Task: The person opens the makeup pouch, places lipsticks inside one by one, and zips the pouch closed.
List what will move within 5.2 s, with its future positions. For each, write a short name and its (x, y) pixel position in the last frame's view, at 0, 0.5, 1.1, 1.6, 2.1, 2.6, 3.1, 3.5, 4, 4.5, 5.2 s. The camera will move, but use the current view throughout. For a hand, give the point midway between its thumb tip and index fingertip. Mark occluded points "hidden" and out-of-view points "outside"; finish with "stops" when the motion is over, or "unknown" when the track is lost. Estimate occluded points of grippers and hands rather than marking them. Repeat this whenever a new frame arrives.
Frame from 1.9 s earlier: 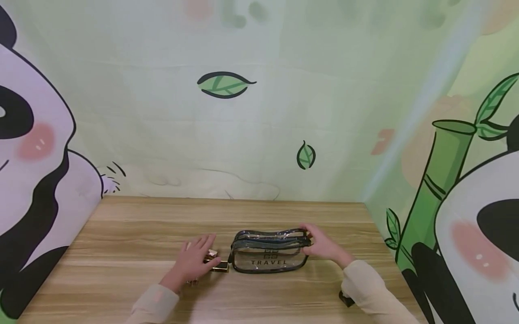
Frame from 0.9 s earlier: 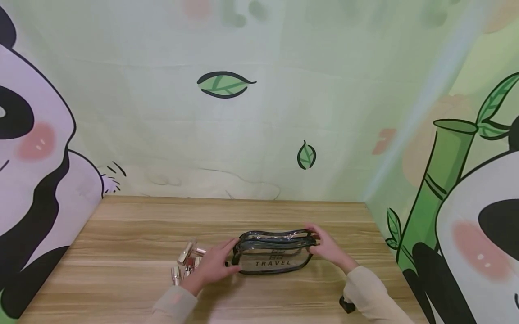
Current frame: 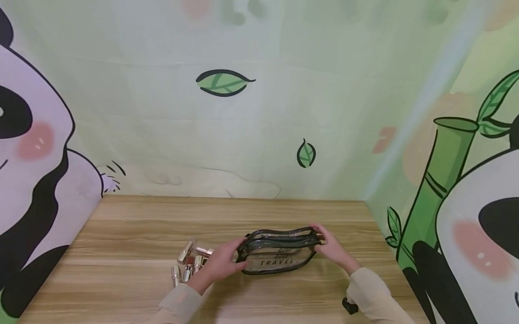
clear travel makeup pouch with black trim: (278, 251) (281, 251) (282, 250) (284, 250) (284, 250) (286, 250) (287, 250) stops
left hand: (247, 243) (251, 242) (254, 241) (256, 240) (257, 240) (259, 240) (262, 240) (263, 239) stops
right hand: (306, 229) (308, 228) (308, 226) (303, 223) (289, 224) (277, 228) (269, 233) (267, 235) (264, 240) stops

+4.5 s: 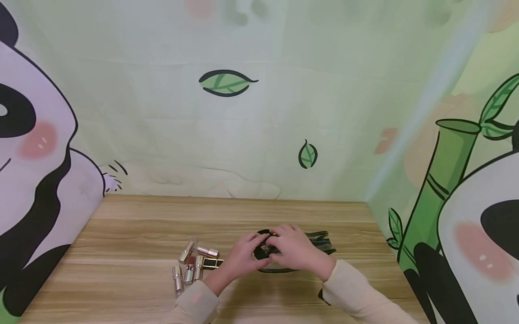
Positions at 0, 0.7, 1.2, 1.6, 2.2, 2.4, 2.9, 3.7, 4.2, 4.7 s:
right hand: (265, 244) (266, 243) (264, 241) (266, 242) (266, 239) (265, 238) (264, 235) (266, 231) (270, 228) (271, 227)

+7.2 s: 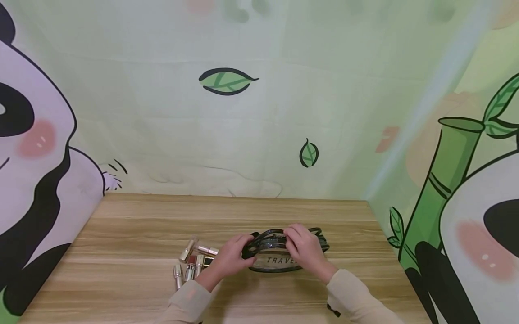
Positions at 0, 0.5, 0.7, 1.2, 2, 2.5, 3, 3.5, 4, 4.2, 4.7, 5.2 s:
right hand: (280, 229) (286, 231) (286, 231) (287, 232) (290, 231) (294, 232) (296, 231) (297, 231) (299, 231) (301, 230) (304, 230) (306, 230)

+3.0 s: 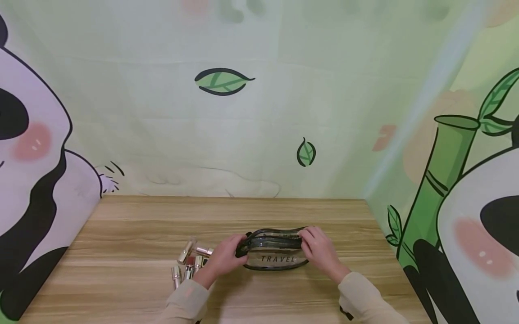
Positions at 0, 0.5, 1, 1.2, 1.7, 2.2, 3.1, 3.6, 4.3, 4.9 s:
right hand: (294, 231) (295, 231) (298, 230) (299, 230) (302, 229) (305, 230) (311, 230) (314, 232) stops

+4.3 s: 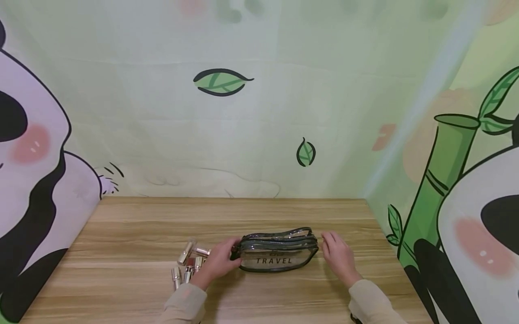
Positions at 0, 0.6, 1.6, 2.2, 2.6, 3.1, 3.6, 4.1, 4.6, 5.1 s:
right hand: (315, 232) (316, 235) (311, 240) (309, 242) (308, 244) (308, 243) (310, 233) (304, 227) (298, 230) (297, 231)

